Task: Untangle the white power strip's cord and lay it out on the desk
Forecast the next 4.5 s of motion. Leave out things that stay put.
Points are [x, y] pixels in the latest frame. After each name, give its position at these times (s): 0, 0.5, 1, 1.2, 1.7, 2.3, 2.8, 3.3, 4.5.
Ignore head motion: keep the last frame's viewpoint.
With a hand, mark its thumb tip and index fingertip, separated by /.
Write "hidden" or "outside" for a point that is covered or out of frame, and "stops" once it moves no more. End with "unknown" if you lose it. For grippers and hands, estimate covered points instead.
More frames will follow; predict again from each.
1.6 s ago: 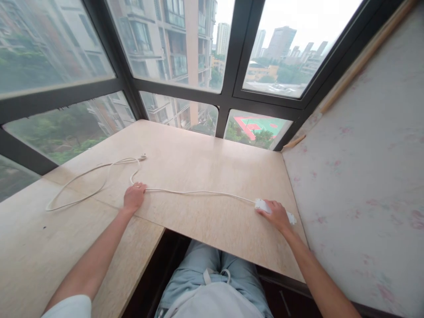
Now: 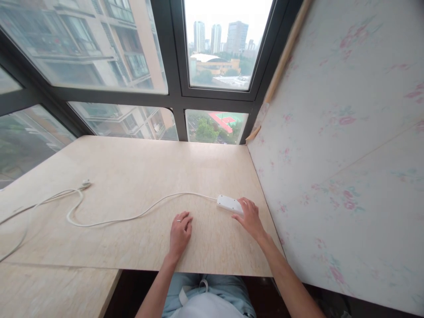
white power strip with cord: [235, 206] [235, 214] [238, 219] [238, 219] [241, 216] [242, 213] [242, 213] [241, 214] [229, 213]
left hand: [189, 222]/[193, 218] [189, 222]/[194, 219] [166, 209]/[167, 199] [161, 203]/[163, 199] [154, 202]/[159, 204] [159, 209]/[158, 210] [128, 228]/[131, 227] [113, 225]/[128, 222] [185, 186]/[189, 183]
right hand: [234, 213]/[236, 203] [237, 213]/[236, 215] [242, 216]/[239, 222] [241, 218]/[240, 221] [245, 211]/[244, 216] [248, 206]/[248, 211] [254, 219]/[259, 207] [255, 217]/[246, 205] [221, 211]/[236, 195]

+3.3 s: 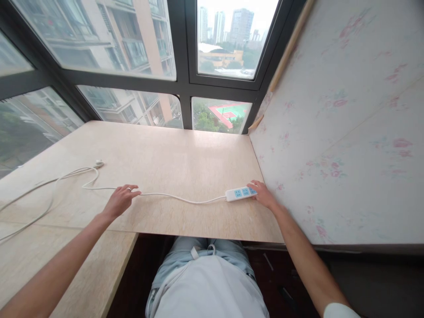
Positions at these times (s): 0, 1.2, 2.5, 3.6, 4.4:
white power strip with cord: [242, 193] [231, 192] [211, 204] [195, 199] [175, 194]
left hand: [129, 197]/[141, 196] [192, 167]/[195, 165] [210, 181]/[212, 170] [199, 203]/[194, 190] [180, 200]/[177, 182]
right hand: [255, 196]/[247, 186] [224, 190]/[238, 176] [214, 200]/[211, 188] [215, 167]/[214, 166] [209, 160]/[222, 163]

